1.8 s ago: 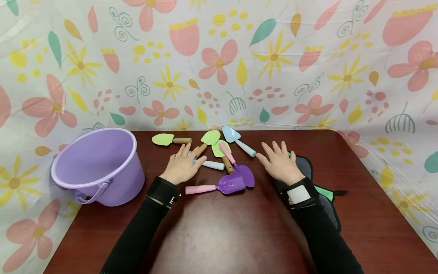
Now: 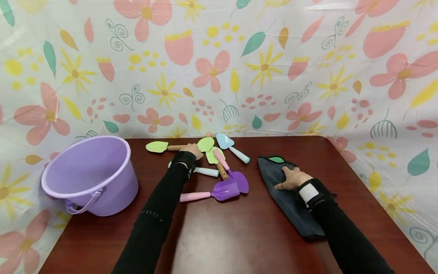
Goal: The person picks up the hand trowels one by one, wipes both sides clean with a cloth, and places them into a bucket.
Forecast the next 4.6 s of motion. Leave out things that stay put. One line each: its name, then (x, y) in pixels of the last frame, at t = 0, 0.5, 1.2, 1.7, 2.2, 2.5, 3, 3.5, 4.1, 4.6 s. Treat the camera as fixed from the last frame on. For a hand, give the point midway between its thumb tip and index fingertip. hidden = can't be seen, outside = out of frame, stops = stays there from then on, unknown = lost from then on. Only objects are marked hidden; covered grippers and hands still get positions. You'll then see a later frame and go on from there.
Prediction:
light green trowel with wooden handle: (202, 148) (201, 147) (200, 146) (200, 146) (204, 144) (208, 145) (214, 147) (216, 149) (219, 152) (220, 151)
dark grey and green cloth: (289, 195) (288, 196) (284, 184) (276, 161) (254, 153) (237, 148) (229, 152) (225, 159) (232, 158) (243, 152)
right hand: (286, 178) (287, 177) (295, 163) (288, 140) (266, 131) (249, 131) (235, 135) (230, 144) (240, 141) (254, 136)

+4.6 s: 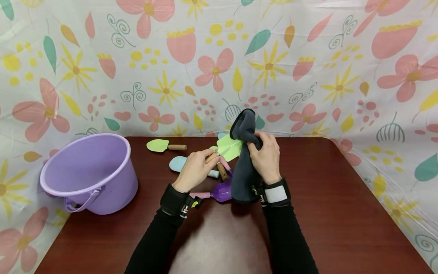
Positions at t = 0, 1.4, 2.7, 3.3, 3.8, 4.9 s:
light green trowel with wooden handle: (222, 151) (218, 140) (223, 152) (225, 151) (223, 150) (228, 154)
dark grey and green cloth: (246, 155) (233, 162) (243, 161) (263, 155) (262, 151) (243, 157)
right hand: (257, 137) (241, 148) (255, 141) (281, 135) (278, 130) (248, 138)

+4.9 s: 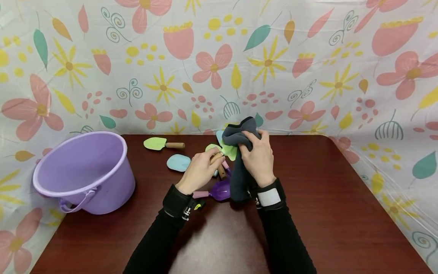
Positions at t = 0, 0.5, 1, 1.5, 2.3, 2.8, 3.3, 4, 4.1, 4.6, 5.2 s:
light green trowel with wooden handle: (227, 152) (229, 152) (230, 149) (230, 152) (227, 153) (219, 149) (219, 145) (224, 149) (224, 149) (224, 150) (220, 151)
dark grey and green cloth: (242, 156) (262, 149) (249, 152) (235, 159) (254, 150) (259, 144) (251, 149) (235, 161) (236, 161) (244, 158) (256, 147)
right hand: (247, 136) (278, 128) (266, 129) (260, 132) (276, 123) (289, 122) (274, 124) (255, 130) (257, 129) (268, 124) (282, 123)

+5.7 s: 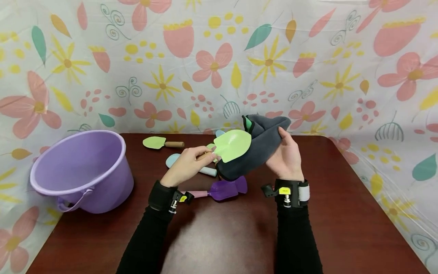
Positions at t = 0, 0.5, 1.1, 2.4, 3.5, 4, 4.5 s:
light green trowel with wooden handle: (220, 149) (226, 155) (229, 158) (219, 153) (166, 132) (95, 132) (74, 153)
dark grey and green cloth: (255, 147) (231, 154) (242, 145) (262, 148) (284, 144) (288, 153) (290, 166)
left hand: (223, 157) (228, 162) (228, 167) (221, 159) (168, 139) (102, 138) (75, 159)
right hand: (279, 125) (255, 131) (265, 126) (288, 125) (297, 119) (293, 127) (291, 138)

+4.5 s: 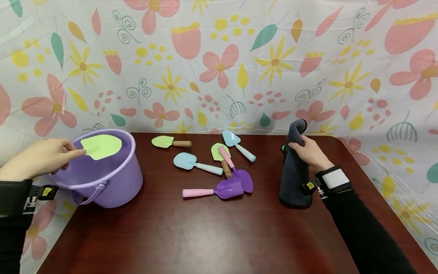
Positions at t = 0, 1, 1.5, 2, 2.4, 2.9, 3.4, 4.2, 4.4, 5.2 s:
light green trowel with wooden handle: (88, 150) (104, 174) (101, 177) (97, 180) (94, 182) stops
dark grey and green cloth: (295, 166) (292, 179) (290, 181) (290, 181) (290, 181) (290, 181) (290, 181) (289, 180) (289, 180) (293, 182)
left hand: (89, 156) (107, 178) (103, 182) unknown
right hand: (298, 138) (292, 155) (290, 159) (289, 158) (290, 151) (293, 149) (293, 153) (288, 158) (288, 162) (293, 163)

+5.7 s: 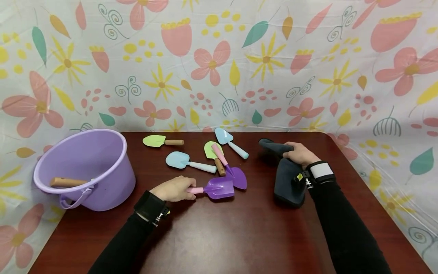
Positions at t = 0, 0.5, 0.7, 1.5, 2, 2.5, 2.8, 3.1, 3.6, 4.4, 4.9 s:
dark grey and green cloth: (287, 172) (284, 154) (280, 152) (252, 150) (239, 150) (231, 154) (234, 154) (240, 152) (255, 148) (243, 155) (232, 156)
purple square trowel with pink handle: (206, 190) (204, 172) (206, 163) (214, 138) (220, 141) (222, 141) (225, 142) (226, 143) (227, 144) (214, 136) (215, 139)
left hand: (201, 196) (200, 181) (203, 173) (217, 147) (223, 147) (226, 147) (228, 148) (229, 150) (230, 152) (218, 144) (222, 144)
right hand: (288, 151) (291, 132) (285, 133) (259, 132) (242, 132) (231, 138) (238, 135) (246, 132) (266, 128) (248, 135) (234, 141)

